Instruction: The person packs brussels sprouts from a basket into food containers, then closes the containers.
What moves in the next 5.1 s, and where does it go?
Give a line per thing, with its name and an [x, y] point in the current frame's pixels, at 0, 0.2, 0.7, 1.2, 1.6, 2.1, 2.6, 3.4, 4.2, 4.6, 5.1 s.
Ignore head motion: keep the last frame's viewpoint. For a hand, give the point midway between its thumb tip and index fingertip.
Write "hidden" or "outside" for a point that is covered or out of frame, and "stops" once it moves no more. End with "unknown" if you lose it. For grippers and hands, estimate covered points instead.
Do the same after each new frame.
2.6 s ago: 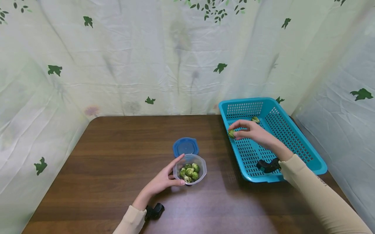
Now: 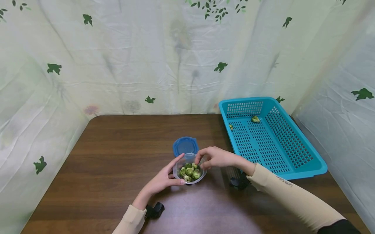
right hand: [194, 165] [195, 162] [202, 151] [214, 140] [222, 132] [228, 125] [230, 123] [228, 124] stops

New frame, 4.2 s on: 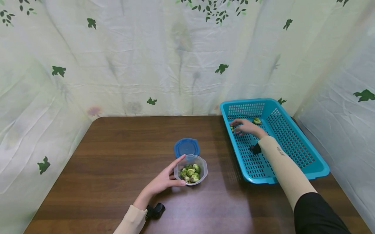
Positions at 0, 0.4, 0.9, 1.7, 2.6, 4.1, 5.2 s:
small green brussels sprout: [232, 129] [232, 129] [232, 129] [237, 126] [238, 129] [221, 140] [200, 161]
right hand: [227, 127] [226, 128] [227, 128] [231, 124] [232, 127] [214, 139] [193, 160]

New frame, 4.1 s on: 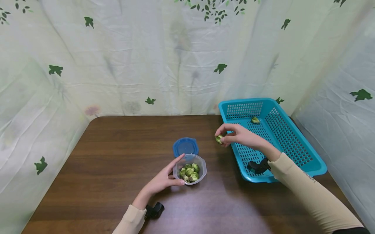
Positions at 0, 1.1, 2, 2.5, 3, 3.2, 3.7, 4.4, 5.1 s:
small green brussels sprout: [220, 139] [199, 161] [199, 171] stops
right hand: [213, 138] [192, 160] [195, 160] [203, 148] [214, 138] [219, 134] [228, 128] [241, 123] [247, 118]

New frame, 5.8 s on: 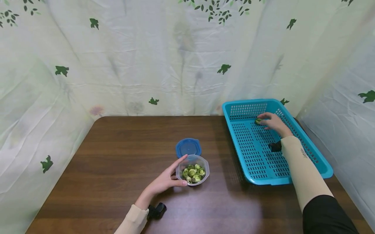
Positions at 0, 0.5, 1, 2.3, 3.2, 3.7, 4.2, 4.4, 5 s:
pale green brussels sprout: [259, 121] [258, 121] [259, 121] [259, 120] [254, 125] [245, 128] [235, 133] [230, 135] [215, 148]
right hand: [253, 119] [252, 121] [252, 122] [251, 121] [246, 125] [238, 128] [228, 133] [223, 136] [209, 146]

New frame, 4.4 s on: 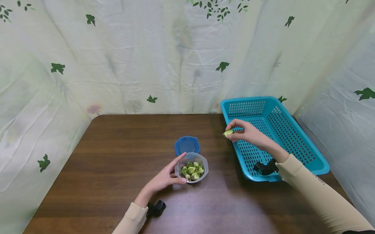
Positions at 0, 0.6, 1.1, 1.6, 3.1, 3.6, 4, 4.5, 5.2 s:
pale green brussels sprout: [229, 133] [213, 145] [203, 154] [196, 156] [186, 164] stops
left hand: [181, 166] [181, 166] [181, 165] [180, 166] [180, 163] [172, 147] [170, 146] [171, 146] [172, 139]
right hand: [222, 134] [208, 144] [197, 152] [191, 154] [193, 149] [194, 146] [194, 144] [192, 144] [194, 140]

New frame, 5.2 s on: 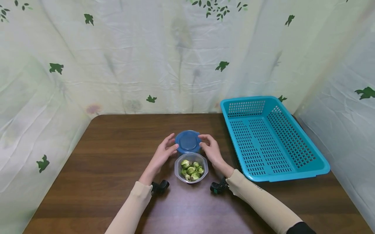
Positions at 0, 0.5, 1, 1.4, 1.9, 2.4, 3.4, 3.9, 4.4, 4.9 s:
blue container lid: [188, 142] [189, 138] [190, 142] [191, 151] [192, 160] [192, 167] stops
left hand: [171, 139] [171, 135] [172, 139] [175, 149] [175, 158] [176, 164] stops
right hand: [194, 140] [195, 135] [197, 139] [197, 145] [196, 153] [195, 159] [195, 162] stops

